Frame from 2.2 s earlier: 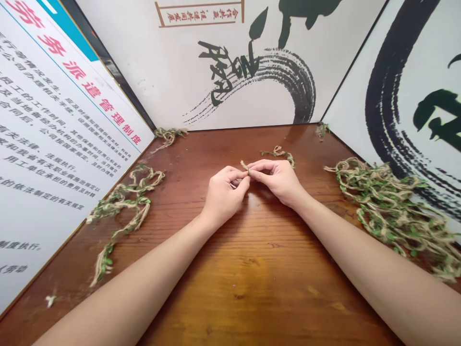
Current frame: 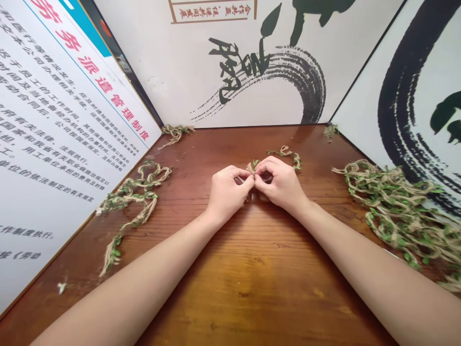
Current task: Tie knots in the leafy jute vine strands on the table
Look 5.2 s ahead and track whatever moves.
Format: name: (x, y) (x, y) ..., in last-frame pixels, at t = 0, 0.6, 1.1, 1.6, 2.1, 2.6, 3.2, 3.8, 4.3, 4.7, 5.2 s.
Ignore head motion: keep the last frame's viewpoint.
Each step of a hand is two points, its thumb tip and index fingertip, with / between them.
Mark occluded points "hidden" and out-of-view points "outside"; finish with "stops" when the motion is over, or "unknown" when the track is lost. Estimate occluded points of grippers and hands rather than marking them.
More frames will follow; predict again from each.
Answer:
left hand: (252, 178)/(253, 181) (250, 178)/(250, 180) (253, 175)/(248, 177) (255, 175)/(255, 176) (250, 172)/(249, 176) (243, 172)/(246, 179) (250, 164)/(248, 180) (244, 163)/(244, 181) (242, 163)/(242, 180) (257, 170)/(250, 165) (250, 171)/(251, 175)
right hand: (257, 176)/(259, 181) (257, 177)/(258, 181) (256, 171)/(256, 173) (254, 174)/(255, 176) (245, 181)/(252, 178) (251, 179)/(251, 182) (250, 177)/(246, 176) stops

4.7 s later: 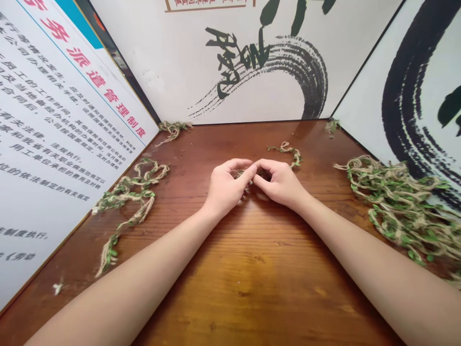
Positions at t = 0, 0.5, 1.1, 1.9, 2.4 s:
left hand: (257, 166)/(250, 161) (249, 167)/(250, 172) (245, 166)/(246, 172) (242, 165)/(243, 170) (240, 164)/(241, 169)

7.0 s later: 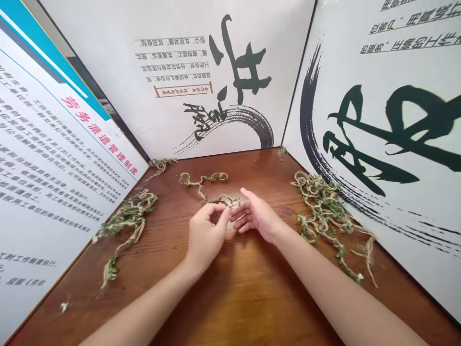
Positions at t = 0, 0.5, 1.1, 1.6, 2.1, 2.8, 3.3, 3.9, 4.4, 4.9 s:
leafy jute vine strand: (205, 193) (200, 184) (204, 183) stops
left hand: (230, 210)/(230, 214) (216, 201)/(222, 179) (223, 194)/(220, 206) (214, 186)/(220, 190) (221, 190)/(221, 190) (220, 189)/(218, 185) (216, 188)/(218, 191) (218, 190)/(219, 192) (220, 191)/(221, 191) (219, 189)/(220, 188)
right hand: (239, 191)/(234, 212) (216, 196)/(219, 203) (227, 187)/(227, 184) (219, 188)/(218, 189) (221, 192)/(217, 192) (218, 191)/(218, 192) (219, 191)/(221, 188) (213, 192)/(217, 188) (220, 191)/(226, 188) (218, 190)/(217, 187)

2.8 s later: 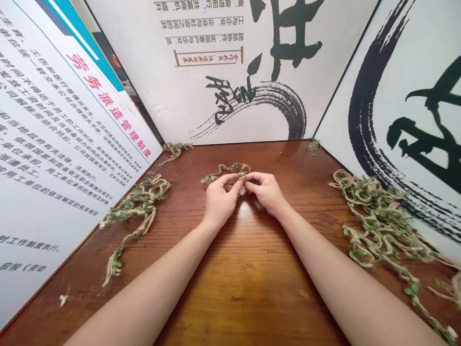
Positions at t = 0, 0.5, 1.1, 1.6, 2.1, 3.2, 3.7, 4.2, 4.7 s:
left hand: (244, 181)/(241, 176) (239, 179)/(241, 183) (241, 182)/(242, 184) (245, 183)/(245, 183) (242, 181)/(244, 180) (244, 183)/(242, 183) (246, 185)/(243, 179) (248, 187)/(245, 180) (248, 188)/(250, 189)
right hand: (242, 184)/(240, 184) (243, 183)/(245, 180) (238, 184)/(240, 180) (244, 183)/(251, 181) (243, 182)/(240, 178) (242, 184)/(241, 177) (246, 174)/(251, 174) (252, 171)/(256, 171) (258, 167)/(263, 168)

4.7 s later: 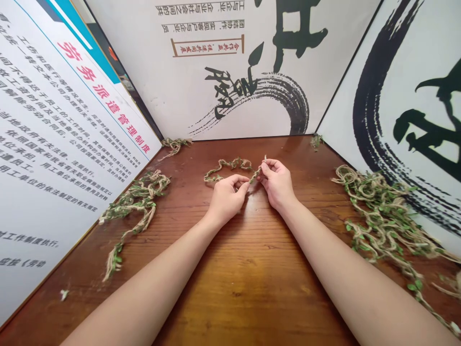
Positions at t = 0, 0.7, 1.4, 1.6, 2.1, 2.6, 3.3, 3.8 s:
left hand: (248, 184)/(251, 185) (240, 180)/(242, 188) (239, 178)/(242, 192) (243, 180)/(238, 199) (239, 175)/(246, 175) (246, 177)/(241, 175) (239, 175)/(234, 173) (239, 179)/(237, 176)
right hand: (259, 162)/(264, 163) (258, 167)/(269, 151) (249, 171)/(246, 169) (254, 168)/(254, 165) (244, 173)/(241, 174) (245, 180)/(243, 180) (237, 186)/(240, 180) (236, 181)/(240, 179)

